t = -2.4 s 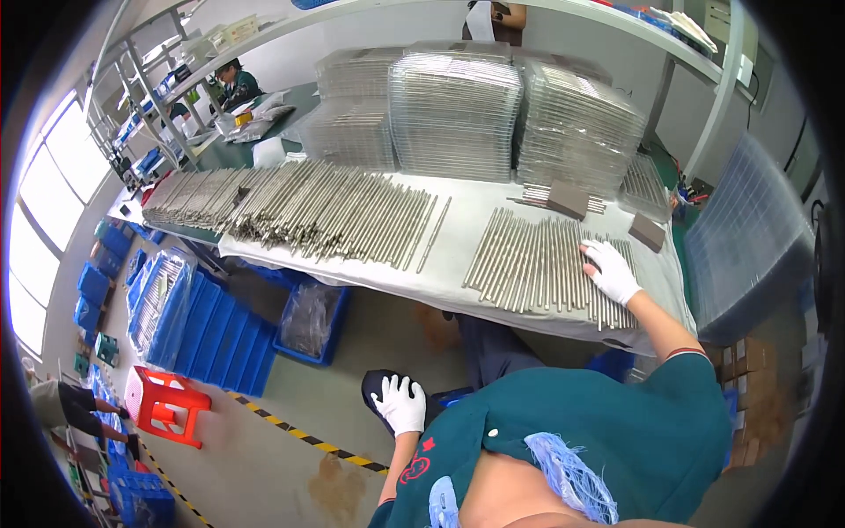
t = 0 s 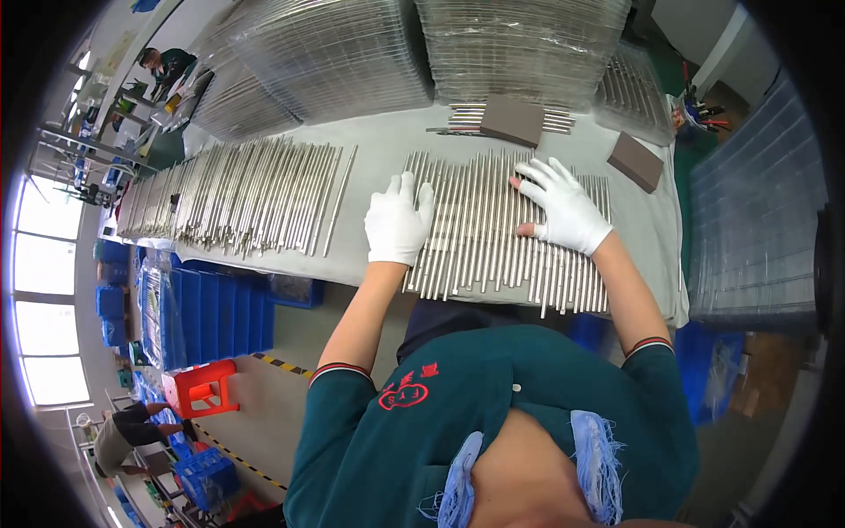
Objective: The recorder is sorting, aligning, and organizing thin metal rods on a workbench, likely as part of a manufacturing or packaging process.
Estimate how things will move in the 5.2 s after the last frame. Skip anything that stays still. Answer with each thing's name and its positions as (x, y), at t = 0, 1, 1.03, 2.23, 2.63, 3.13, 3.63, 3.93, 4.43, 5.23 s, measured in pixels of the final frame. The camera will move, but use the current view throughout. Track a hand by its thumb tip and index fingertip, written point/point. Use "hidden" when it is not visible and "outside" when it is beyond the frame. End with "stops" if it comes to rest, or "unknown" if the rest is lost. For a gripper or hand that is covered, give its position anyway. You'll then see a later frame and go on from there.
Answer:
brown sanding sponge block: (512, 121) (551, 124) (551, 124) (558, 121) stops
row of thin metal rods: (502, 231) (494, 223) (494, 223) (485, 221) (485, 223) (484, 228) (493, 239) (502, 240) (500, 242) (498, 247)
left hand: (427, 191)/(409, 179) (393, 198)/(405, 192) (393, 198)/(405, 192) (469, 306)/(458, 244) (496, 315)/(493, 254) (541, 324)/(557, 278) (564, 323)/(583, 291) (566, 325)/(586, 296) (578, 330)/(600, 311) (421, 239)/(399, 209)
right hand: (516, 232)/(516, 179) (561, 142)/(559, 98) (555, 140)/(557, 96) (436, 130)/(417, 137) (465, 122)/(461, 126) (494, 126)/(485, 135) (525, 130)/(512, 142) (557, 122)/(535, 137) (584, 129)/(565, 140) (523, 176)/(519, 155)

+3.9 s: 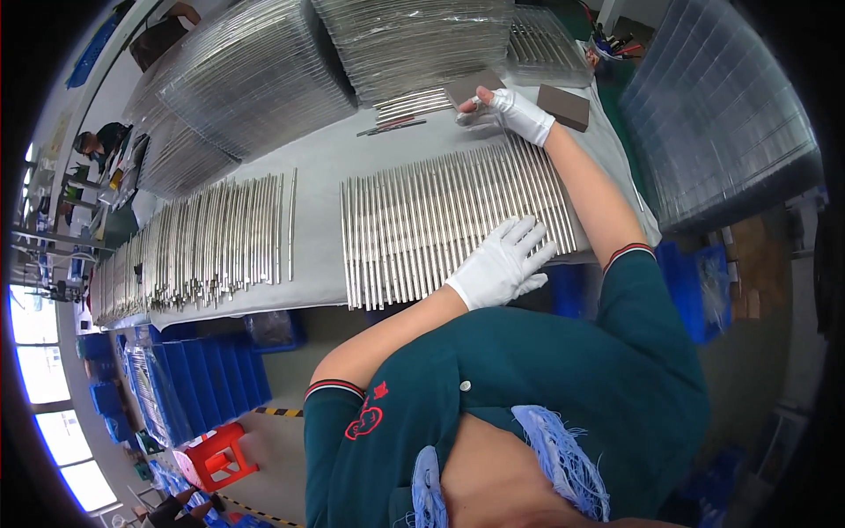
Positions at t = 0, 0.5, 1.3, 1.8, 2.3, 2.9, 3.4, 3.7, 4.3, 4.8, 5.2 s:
row of thin metal rods: (456, 218) (454, 221) (453, 224) (459, 221) (451, 225) (454, 221) (446, 224) (436, 224) (440, 223) (446, 226) (439, 225)
small bunch of metal rods: (279, 227) (279, 227) (279, 227) (279, 227) (284, 224) (286, 216) (316, 242) (343, 250) (338, 253) hidden hidden
left hand: (543, 278)/(552, 244) (556, 280)/(572, 255) (377, 237)/(349, 215) (384, 224)/(366, 222) (309, 210)/(268, 203) (299, 211)/(275, 200) (334, 239)/(311, 222) (277, 213)/(265, 194) (306, 221)/(296, 200) (392, 325)/(361, 262) (406, 306)/(367, 242)
right hand: (476, 91)/(460, 114) (503, 91)/(490, 108) (458, 150)/(449, 135) (475, 225)/(456, 184) (436, 227)/(412, 176) (366, 259)/(345, 228) (337, 256)/(314, 216) (335, 262)/(317, 232) (415, 285)/(390, 245) (435, 296)/(416, 250) (391, 184)/(382, 156)

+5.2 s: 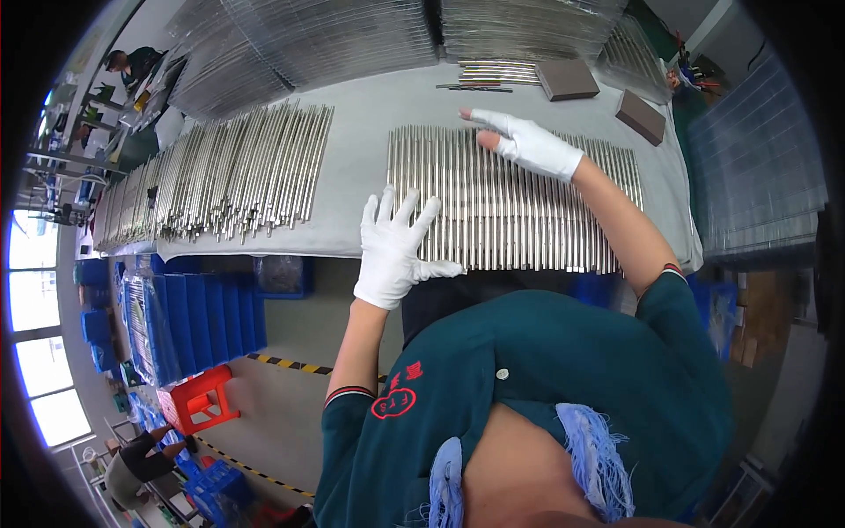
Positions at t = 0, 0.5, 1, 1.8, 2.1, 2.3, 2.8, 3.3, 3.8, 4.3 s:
left hand: (460, 274)/(431, 199) (445, 281)/(420, 213) (492, 286)/(477, 211) (453, 255)/(421, 197) (419, 258)/(385, 209) (401, 258)/(360, 212) (396, 257)/(355, 210) (390, 261)/(351, 216) (420, 263)/(383, 214) (435, 273)/(390, 215)
right hand: (476, 143)/(463, 113) (382, 91)/(363, 112) (456, 79)/(424, 100) (526, 78)/(487, 95) (514, 80)/(472, 98) (557, 78)/(516, 92) (597, 92)/(560, 104) (630, 107)/(595, 115) (590, 95)/(549, 103) (503, 79)/(470, 95)

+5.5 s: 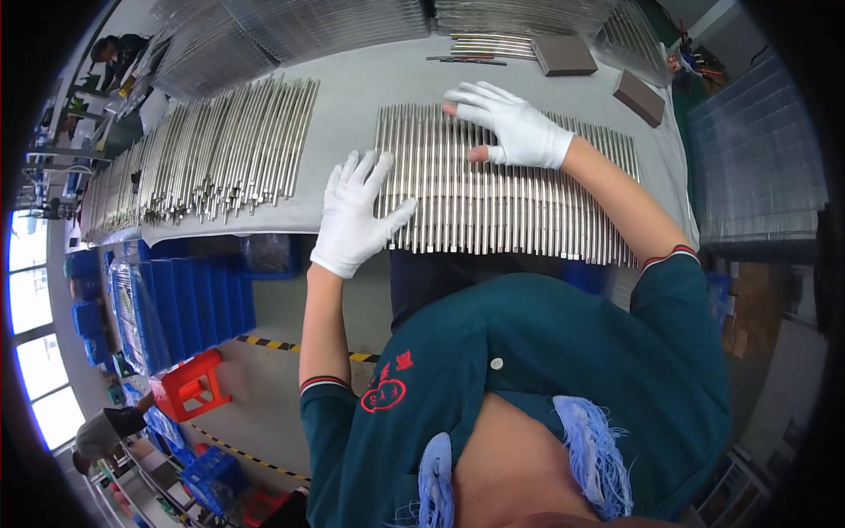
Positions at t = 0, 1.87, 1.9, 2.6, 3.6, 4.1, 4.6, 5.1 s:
row of thin metal rods: (504, 185) (488, 177) (489, 177) (478, 171) (491, 179) (491, 179) (491, 179) (483, 178)
left hand: (413, 203)/(387, 155) (453, 194)/(439, 155) (457, 207)/(444, 167) (367, 336)/(364, 320) (507, 264)/(521, 277) (406, 279)/(430, 273) (381, 274)/(404, 277) (490, 255)/(501, 201)
right hand: (463, 159)/(443, 105) (497, 274)/(484, 218) (496, 281)/(482, 226) (548, 246)/(563, 181) (627, 214)/(643, 185) (629, 71)/(642, 51) (644, 99)/(661, 91) (646, 111)/(659, 88)

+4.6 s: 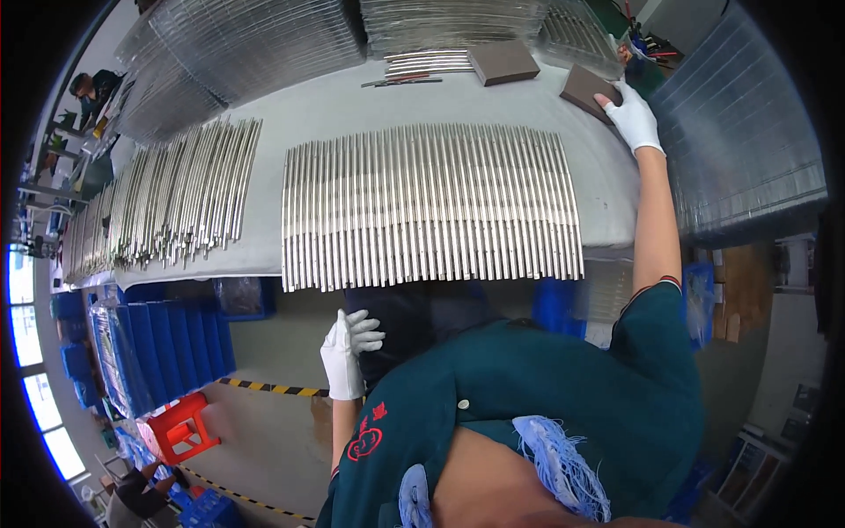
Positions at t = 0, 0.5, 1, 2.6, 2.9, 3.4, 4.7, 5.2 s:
brown sanding sponge block: (590, 94) (589, 96) (462, 107) (461, 137) (461, 139) (474, 159) (574, 55) (575, 54)
left hand: (335, 311)/(361, 312) (441, 283)/(443, 224) (414, 278)/(428, 229) (449, 283)/(455, 242) (464, 293)/(463, 252) (474, 293)/(467, 250) (463, 293)/(457, 241) (462, 283)/(458, 249)
right hand: (597, 96)/(615, 85) (598, 106)/(610, 80) (477, 119)/(478, 83) (480, 158)/(462, 101) (487, 164)/(463, 110) (492, 180)/(455, 145) (587, 58)/(579, 39) (590, 60)/(581, 46)

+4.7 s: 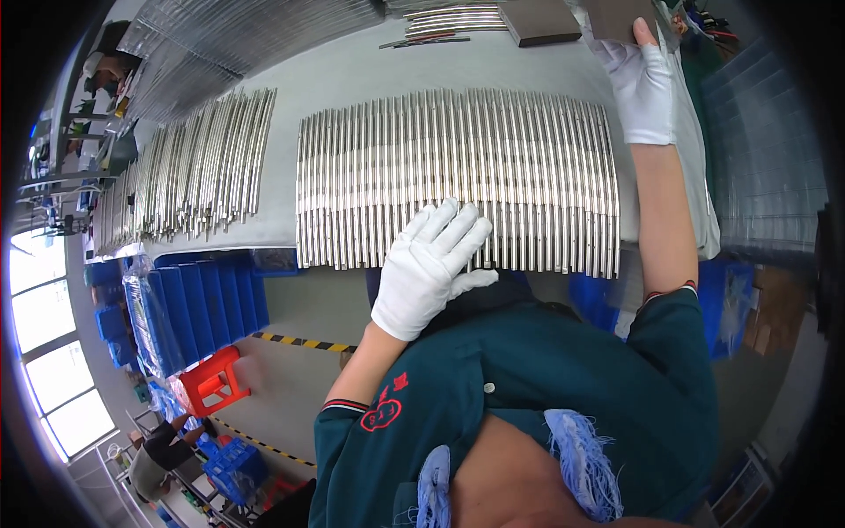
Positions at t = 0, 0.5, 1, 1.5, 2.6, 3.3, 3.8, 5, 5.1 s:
brown sanding sponge block: (622, 18) (623, 17) (530, 37) (497, 133) (519, 151) (633, 9) (522, 150) (639, 2) outside
left hand: (486, 276)/(481, 222) (485, 266)/(483, 230) (468, 261)/(486, 220) (491, 275)/(491, 232) (507, 286)/(503, 235) (493, 277)/(493, 234) (501, 281)/(496, 241) (492, 272)/(496, 226) (490, 270)/(496, 227)
right hand: (638, 24)/(627, 1) (642, 26)/(630, 9) (571, 61)/(554, 17) (533, 157)/(491, 101) (539, 173)/(490, 130) (651, 28)/outside (552, 175)/(511, 128) (658, 24)/(658, 1) (658, 25)/(662, 3)

